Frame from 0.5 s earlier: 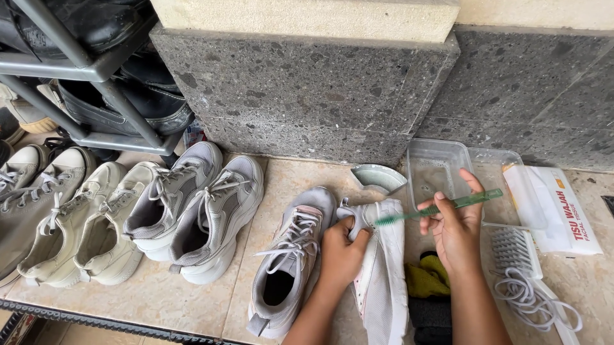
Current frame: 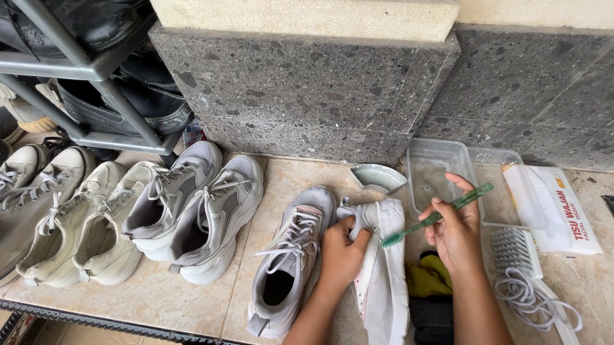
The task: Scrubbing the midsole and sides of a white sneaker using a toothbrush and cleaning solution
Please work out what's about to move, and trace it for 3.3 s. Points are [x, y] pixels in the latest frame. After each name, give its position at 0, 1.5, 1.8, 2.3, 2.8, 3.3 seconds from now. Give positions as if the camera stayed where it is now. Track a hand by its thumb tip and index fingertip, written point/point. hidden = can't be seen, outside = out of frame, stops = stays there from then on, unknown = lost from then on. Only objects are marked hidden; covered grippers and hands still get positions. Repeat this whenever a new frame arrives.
green toothbrush: [438, 215] [437, 209] [442, 204] [436, 210] [435, 202] [434, 209]
right hand: [435, 200]/[444, 176] [437, 196]/[450, 177] [443, 193]/[461, 177] [437, 198]/[448, 179] [435, 192]/[456, 176] [434, 198]/[456, 178]

